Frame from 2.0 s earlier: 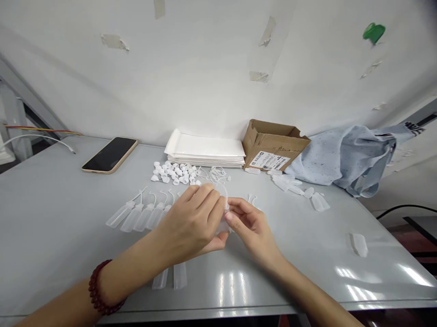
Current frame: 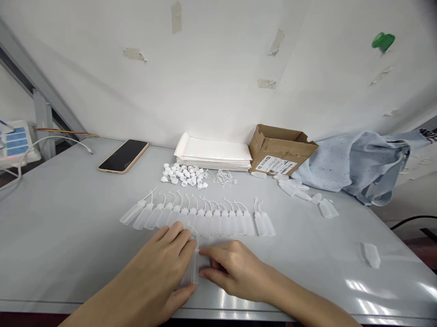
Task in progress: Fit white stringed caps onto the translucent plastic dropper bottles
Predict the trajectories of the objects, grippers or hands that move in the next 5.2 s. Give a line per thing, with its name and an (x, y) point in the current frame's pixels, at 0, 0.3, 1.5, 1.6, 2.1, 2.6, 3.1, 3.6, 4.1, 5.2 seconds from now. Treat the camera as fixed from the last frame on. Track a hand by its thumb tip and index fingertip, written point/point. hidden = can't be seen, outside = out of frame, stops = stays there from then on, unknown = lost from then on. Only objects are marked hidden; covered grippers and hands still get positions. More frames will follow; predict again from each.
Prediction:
translucent dropper bottle: (259, 174) (259, 174) (259, 174) (259, 174) (259, 175) (256, 179) (233, 199) (232, 205) (231, 209) (212, 265)
white stringed cap: hidden hidden hidden hidden (231, 167) (221, 181) (223, 195) (226, 196) (229, 199) (216, 246)
left hand: (191, 274)/(194, 261) (190, 274)/(193, 262) (225, 179)/(229, 181) (230, 180)/(234, 184) (233, 168)/(235, 172) (225, 182)/(223, 184) (223, 194)/(221, 191) (223, 194)/(224, 192) (228, 198)/(230, 199) (212, 278)/(220, 249)
right hand: (201, 275)/(197, 259) (200, 276)/(197, 258) (262, 189)/(259, 194) (270, 182)/(266, 182) (264, 181)/(256, 172) (254, 181)/(251, 172) (237, 209)/(233, 197) (234, 215)/(230, 195) (232, 217)/(228, 193) (236, 225)/(223, 219)

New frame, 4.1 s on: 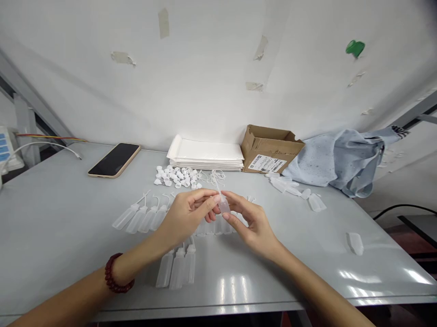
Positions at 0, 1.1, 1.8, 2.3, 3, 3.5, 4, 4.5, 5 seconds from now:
translucent dropper bottle: (224, 207) (207, 263) (199, 268) stops
white stringed cap: (222, 198) (211, 244) (203, 250) stops
left hand: (220, 197)/(223, 198) (207, 276)/(214, 247) (201, 279)/(202, 256) (202, 281)/(200, 257) (201, 278)/(198, 258) (197, 269)/(197, 240) (208, 181)/(207, 185) (214, 175)/(214, 180) (210, 156)/(207, 159)
right hand: (225, 215)/(220, 192) (229, 223)/(216, 218) (222, 251)/(209, 255) (216, 259)/(203, 259) (215, 258)/(203, 259) (220, 251)/(209, 256) (262, 186)/(259, 190) (282, 188)/(275, 182) (281, 188)/(276, 181)

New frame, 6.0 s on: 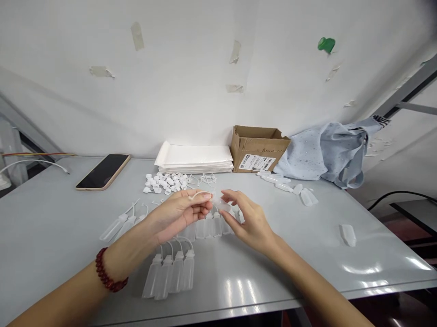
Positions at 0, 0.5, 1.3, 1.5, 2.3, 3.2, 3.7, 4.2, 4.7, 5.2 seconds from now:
translucent dropper bottle: (223, 203) (217, 207) (216, 209) (217, 210) (221, 210) (219, 210) (220, 214) (220, 215) (213, 243) (201, 273)
white stringed cap: (211, 197) (211, 199) (213, 202) (215, 204) (215, 202) (216, 201) (219, 200) (219, 201) (216, 226) (204, 255)
left hand: (213, 195)/(213, 201) (213, 196)/(212, 201) (213, 199)/(214, 205) (214, 200)/(215, 203) (215, 206)/(217, 204) (215, 208)/(218, 200) (218, 225)/(219, 200) (218, 227)/(218, 200) (210, 250)/(218, 226) (191, 278)/(207, 258)
right hand: (224, 211)/(221, 193) (220, 218)/(216, 195) (217, 220)/(215, 200) (218, 220)/(216, 201) (221, 215)/(218, 204) (220, 216)/(218, 204) (219, 216)/(222, 204) (217, 219)/(222, 204) (222, 212)/(226, 200) (211, 236)/(205, 223)

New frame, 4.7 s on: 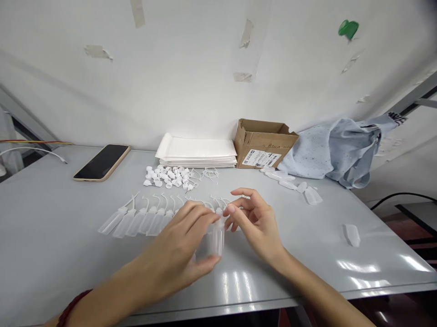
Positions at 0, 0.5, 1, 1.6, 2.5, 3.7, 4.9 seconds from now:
translucent dropper bottle: (216, 240) (202, 269) stops
white stringed cap: (219, 223) (205, 251) (202, 250) stops
translucent dropper bottle: (352, 235) (352, 235) (352, 235) (352, 235) (352, 235) (340, 217) (206, 206)
left hand: (212, 246)/(222, 223) (192, 274)/(208, 255) (189, 276)/(202, 255) (195, 277)/(204, 248) (193, 182)/(198, 181) (194, 185)/(195, 192) (200, 197)/(202, 197)
right hand: (227, 208)/(231, 196) (213, 232)/(208, 219) (208, 257)/(199, 234) (209, 256)/(198, 237) (227, 244)/(222, 231) (332, 209)/(324, 203) (208, 209)/(213, 198)

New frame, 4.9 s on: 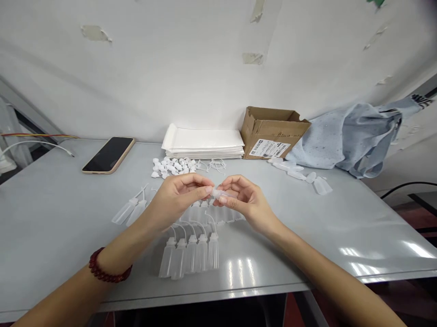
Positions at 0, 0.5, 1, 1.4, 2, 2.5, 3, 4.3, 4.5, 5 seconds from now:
translucent dropper bottle: (223, 195) (226, 196) (232, 192) (228, 200) (230, 203) (225, 210) (228, 219) (224, 255) stops
white stringed cap: (214, 192) (218, 193) (227, 182) (222, 187) (223, 191) (223, 195) (227, 203) (223, 240) stops
left hand: (212, 187)/(214, 188) (220, 193)/(223, 192) (214, 191)/(200, 169) (230, 208)/(223, 185) (229, 210)/(223, 191) (225, 216)/(223, 200) (225, 223)/(228, 204) (221, 262)/(222, 247) (223, 262)/(221, 243) (228, 262)/(216, 245)
right hand: (221, 199)/(224, 188) (223, 197)/(217, 184) (234, 183)/(227, 182) (229, 187)/(226, 188) (230, 189)/(230, 193) (228, 192)/(226, 194) (227, 207)/(226, 207) unknown

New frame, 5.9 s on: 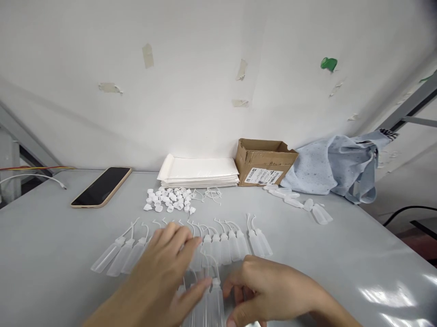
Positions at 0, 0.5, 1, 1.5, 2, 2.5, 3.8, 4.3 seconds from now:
translucent dropper bottle: hidden hidden (275, 191) (272, 191) (275, 194) (246, 221) (216, 247) (217, 248)
white stringed cap: hidden hidden hidden hidden (198, 186) (196, 211) (213, 237) (214, 239)
left hand: (205, 272)/(202, 250) (191, 205)/(193, 206) (192, 186)/(191, 193) (194, 188)/(196, 192) (196, 185)/(195, 191) (196, 213)/(199, 215) (213, 232)/(214, 237) (216, 242)/(217, 243)
right hand: outside/(227, 319) (259, 219)/(259, 227) (286, 197)/(282, 192) (277, 196)/(268, 188) (281, 198)/(273, 191) (240, 219)/(236, 208) (217, 253)/(213, 229) (215, 255)/(212, 233)

